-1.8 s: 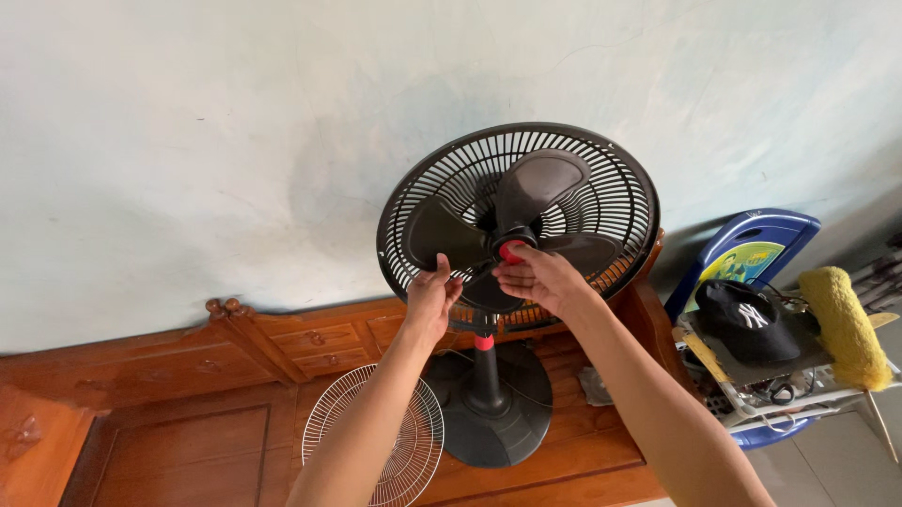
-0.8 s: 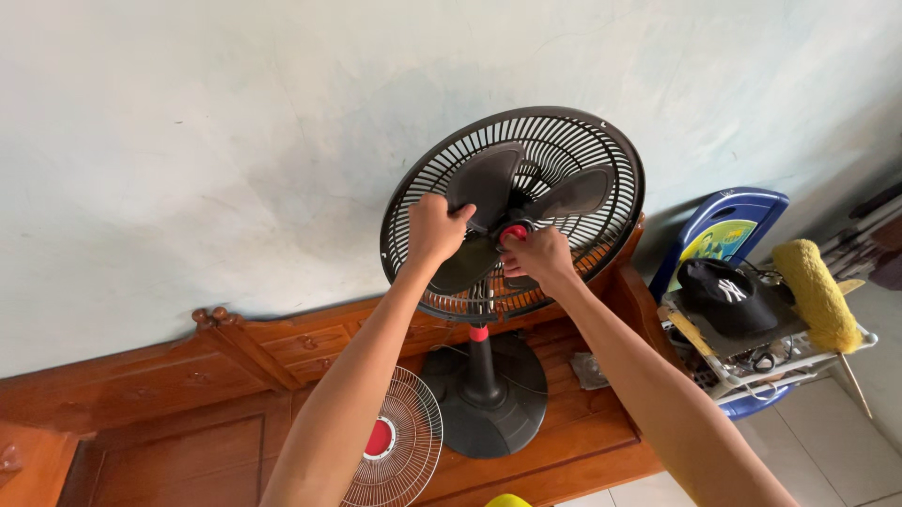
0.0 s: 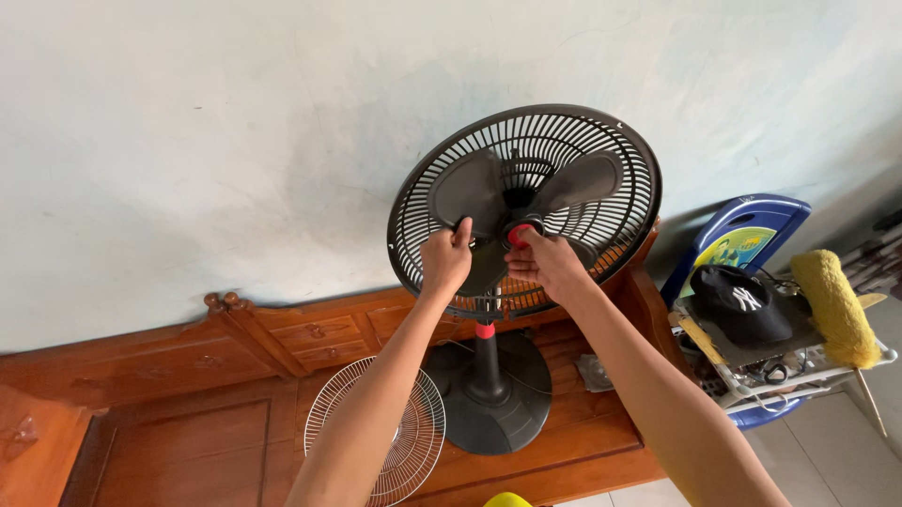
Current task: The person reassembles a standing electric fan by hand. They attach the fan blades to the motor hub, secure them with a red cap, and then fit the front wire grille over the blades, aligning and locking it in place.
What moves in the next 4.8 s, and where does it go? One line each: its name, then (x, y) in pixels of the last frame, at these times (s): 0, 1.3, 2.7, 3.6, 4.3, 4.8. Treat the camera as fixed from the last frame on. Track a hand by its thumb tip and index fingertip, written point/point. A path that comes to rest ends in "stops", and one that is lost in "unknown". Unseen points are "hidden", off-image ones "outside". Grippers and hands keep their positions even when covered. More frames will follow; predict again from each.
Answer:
left hand: (472, 219)/(467, 246) (457, 249)/(465, 262) (489, 202)/(478, 223) (468, 227)/(460, 238) (498, 217)/(493, 259) (518, 233)/(525, 241)
right hand: (523, 230)/(514, 244) (519, 228)/(513, 237) (520, 228)/(510, 244) (515, 238)/(519, 266) (516, 244)/(513, 248) (532, 244)/(524, 220)

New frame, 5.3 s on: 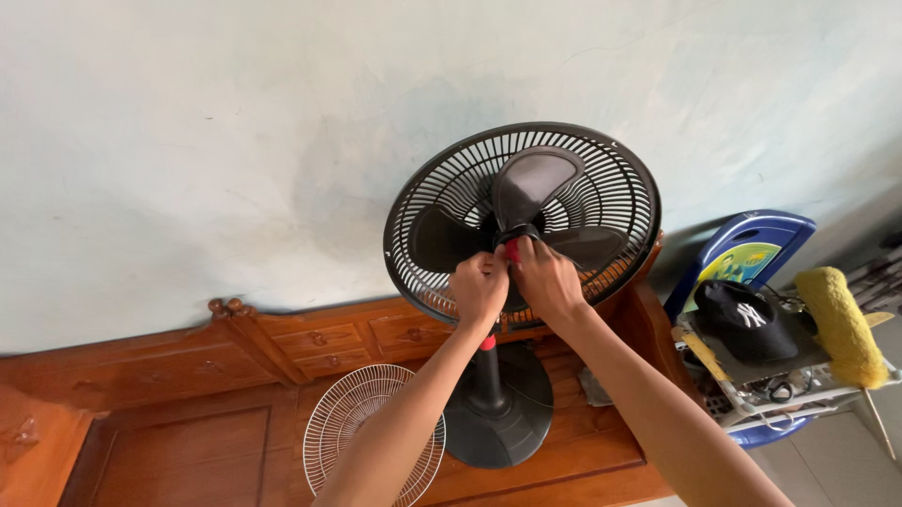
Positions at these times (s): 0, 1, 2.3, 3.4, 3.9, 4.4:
white wire grille with red center: (375, 437) (375, 437) (375, 437) (388, 361) (375, 372) (363, 386)
left hand: (504, 245)/(504, 260) (505, 270)/(503, 279) (426, 325)/(427, 322) (284, 341)/(255, 326) (253, 340)/(252, 339) (213, 381)/(223, 357)
right hand: (515, 263)/(524, 247) (535, 259)/(553, 248) (495, 286)/(497, 278) (502, 307)/(511, 276) (504, 314)/(498, 283) (508, 302)/(496, 297)

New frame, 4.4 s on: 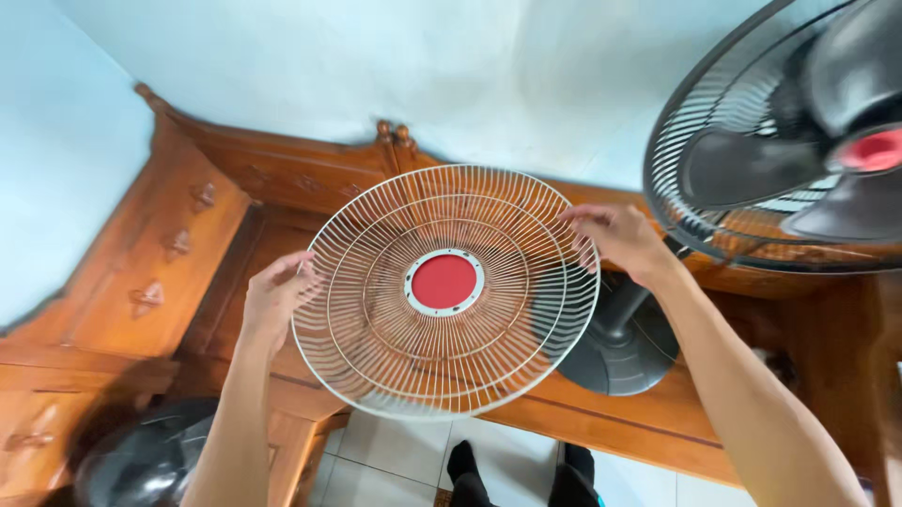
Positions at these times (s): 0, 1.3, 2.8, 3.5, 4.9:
white wire grille with red center: (444, 283) (499, 340) (555, 231) (605, 179) (592, 169)
left hand: (305, 273)/(312, 256) (484, 244)/(473, 215) (424, 186)/(424, 191) (478, 181)/(451, 162) (470, 174)/(445, 157)
right hand: (576, 228)/(563, 224) (503, 237)/(525, 252) (662, 278)/(682, 251) (677, 235)/(694, 196) (661, 223)/(683, 199)

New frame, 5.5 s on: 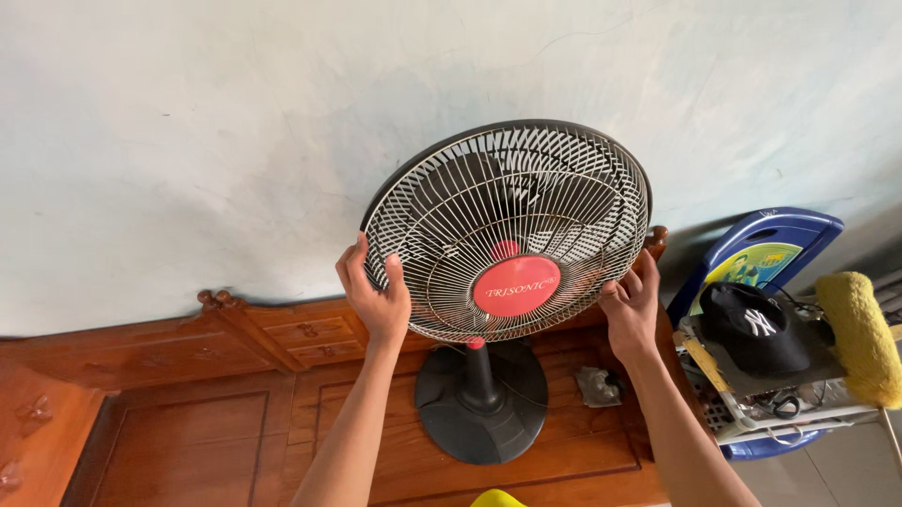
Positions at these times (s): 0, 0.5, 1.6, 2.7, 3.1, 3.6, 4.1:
left hand: (393, 258)/(364, 236) (383, 251)/(365, 236) (372, 256)/(370, 241) (380, 283)/(370, 265) (418, 323)/(407, 299) (435, 326)/(424, 301) (413, 296)/(363, 233)
right hand: (604, 283)/(634, 253) (581, 290)/(634, 241) (590, 287)/(634, 240) (584, 284)/(628, 236) (586, 282)/(634, 235) stops

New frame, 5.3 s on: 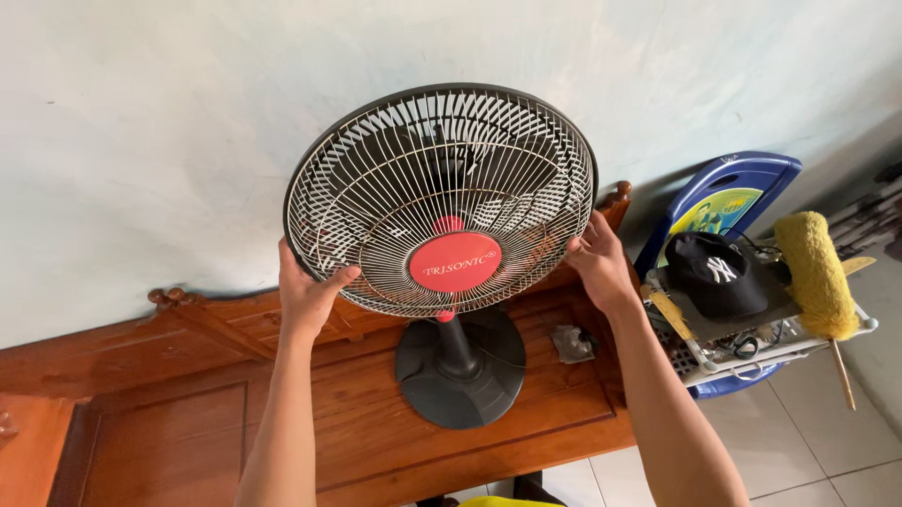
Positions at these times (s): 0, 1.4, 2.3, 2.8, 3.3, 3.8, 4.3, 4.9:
left hand: (355, 268)/(313, 226) (357, 269)/(312, 224) (394, 239)/(331, 168) (492, 118)/(462, 82) (493, 117)/(465, 82) (464, 192)/(431, 118) (542, 203)/(583, 126) (554, 206)/(549, 155)
right hand: (563, 247)/(577, 206) (462, 219)/(498, 126) (468, 235)/(508, 124) (502, 193)/(559, 80) (549, 153)/(575, 113) (550, 162)/(588, 116) (558, 241)/(577, 195) (547, 241)/(577, 178)

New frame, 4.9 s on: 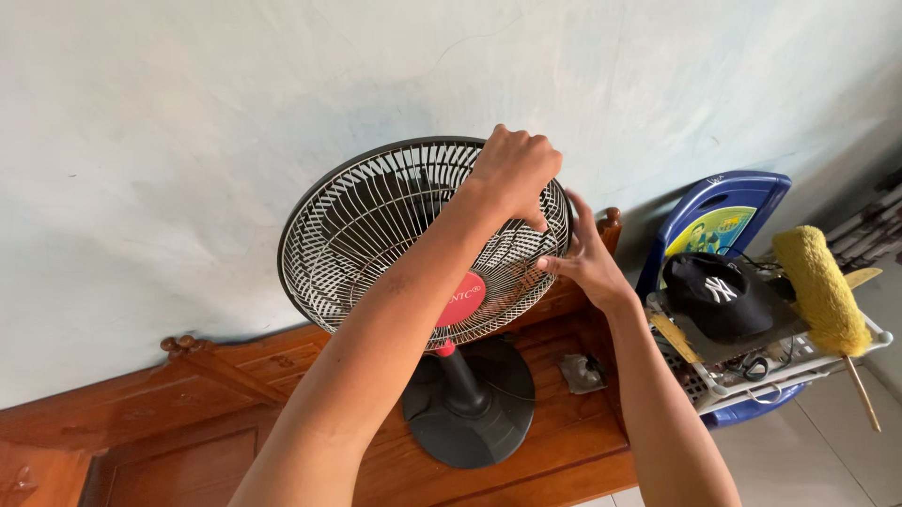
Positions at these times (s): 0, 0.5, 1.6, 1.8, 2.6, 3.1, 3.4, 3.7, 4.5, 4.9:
white wire grille with red center: (434, 262) (435, 266) (449, 257) (448, 251) (468, 247) (437, 249) (422, 251) stops
black standing fan: (434, 284) (433, 289) (444, 280) (444, 274) (460, 267) (437, 269) (427, 271) stops
left hand: (537, 231)/(526, 185) (525, 234)/(533, 141) (348, 291)/(323, 254) (358, 310)/(331, 259) (391, 325)/(369, 303) (518, 317)/(518, 312) (521, 314)/(508, 306) stops
right hand: (533, 263)/(557, 203) (533, 253)/(550, 193) (545, 270)/(546, 236) (534, 292)/(540, 250) (508, 322)/(515, 293) (521, 306)/(523, 282) (524, 299)/(520, 285) (526, 303)/(522, 280) (540, 278)/(542, 264) (546, 264)/(549, 244)

